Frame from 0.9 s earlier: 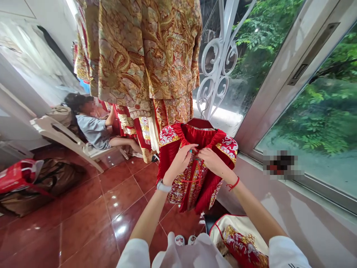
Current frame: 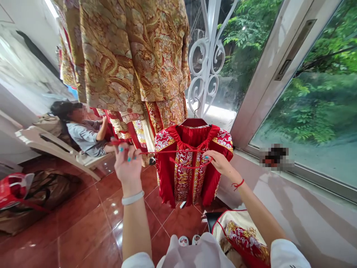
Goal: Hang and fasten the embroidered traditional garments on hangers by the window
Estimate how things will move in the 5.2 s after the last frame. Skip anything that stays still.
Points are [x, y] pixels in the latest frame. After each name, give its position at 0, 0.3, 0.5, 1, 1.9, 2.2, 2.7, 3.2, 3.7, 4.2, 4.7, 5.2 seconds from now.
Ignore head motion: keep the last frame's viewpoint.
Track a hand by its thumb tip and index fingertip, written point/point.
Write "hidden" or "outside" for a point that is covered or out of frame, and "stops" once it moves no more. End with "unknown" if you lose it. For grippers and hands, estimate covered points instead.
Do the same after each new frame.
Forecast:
left hand: [124, 148]/[120, 148] [132, 158]/[131, 161] [167, 168]/[164, 168] [198, 147]/[196, 149] [186, 145]/[183, 151] [179, 146]/[180, 150] [191, 149]/[191, 138] [191, 145]/[199, 140] [187, 141]/[191, 142] [187, 145]/[186, 146] [168, 143]/[166, 132] [162, 141]/[161, 137]
right hand: [207, 157]/[202, 160] [222, 149]/[216, 149] [217, 153]/[213, 148] [200, 147]/[202, 154] [213, 141]/[211, 147] [216, 141]/[213, 143] [216, 136]/[211, 136] [195, 145]/[192, 147] [206, 138]/[202, 142] [212, 138]/[209, 143] [220, 136]/[221, 127] unknown

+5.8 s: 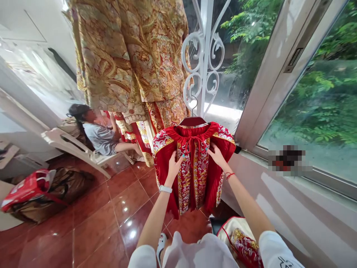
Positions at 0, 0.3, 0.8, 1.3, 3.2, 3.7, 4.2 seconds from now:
red pleated embroidered skirt: [194, 165] [192, 163] [192, 164] [192, 163] [190, 158] stops
red and gold embroidered jacket: [245, 249] [245, 249] [245, 249] [245, 249] outside outside [253, 234]
left hand: [183, 158]/[180, 154] [167, 157]/[167, 156] [172, 131]/[171, 126] [164, 146]/[165, 144] [178, 210]/[181, 204] [178, 220]/[182, 216] [212, 217]/[215, 199]
right hand: [208, 151]/[208, 146] [219, 149]/[218, 148] [213, 127]/[211, 124] [216, 133]/[216, 125] outside unknown

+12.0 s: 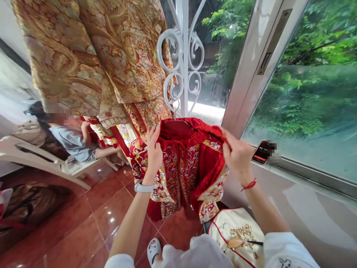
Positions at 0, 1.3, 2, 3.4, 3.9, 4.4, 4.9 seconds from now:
red and gold embroidered jacket: [181, 175] [176, 159] [179, 162] [178, 162] [179, 163] [172, 165] [178, 164]
left hand: [158, 142]/[161, 128] [174, 168]/[167, 156] [169, 172]/[167, 158] unknown
right hand: [224, 141]/[222, 131] [193, 172]/[193, 175] [185, 165]/[187, 166] [209, 127]/[211, 133] [197, 168]/[202, 167] [190, 169]/[190, 169] [189, 186]/[189, 185]

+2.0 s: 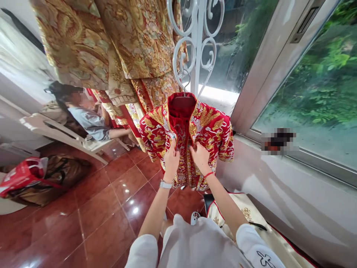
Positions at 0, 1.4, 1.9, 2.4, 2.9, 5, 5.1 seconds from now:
red and gold embroidered jacket: [185, 143] [185, 144] [185, 145] [178, 146] [184, 146] [185, 153] [185, 152]
right hand: [191, 147]/[193, 148] [220, 110]/[221, 116] [203, 151]/[208, 151] [196, 152]/[195, 152] [194, 166]/[194, 166] [183, 204]/[185, 203] [182, 204]/[184, 202]

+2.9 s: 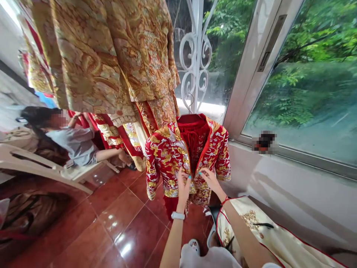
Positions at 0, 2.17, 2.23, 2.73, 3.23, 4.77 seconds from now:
left hand: [187, 179]/[181, 172] [195, 217]/[195, 216] [195, 217]/[195, 216] unknown
right hand: [201, 176]/[200, 175] [197, 218]/[198, 216] [196, 218]/[197, 216] [197, 218]/[197, 215] [197, 220]/[196, 212] [197, 215]/[199, 211]

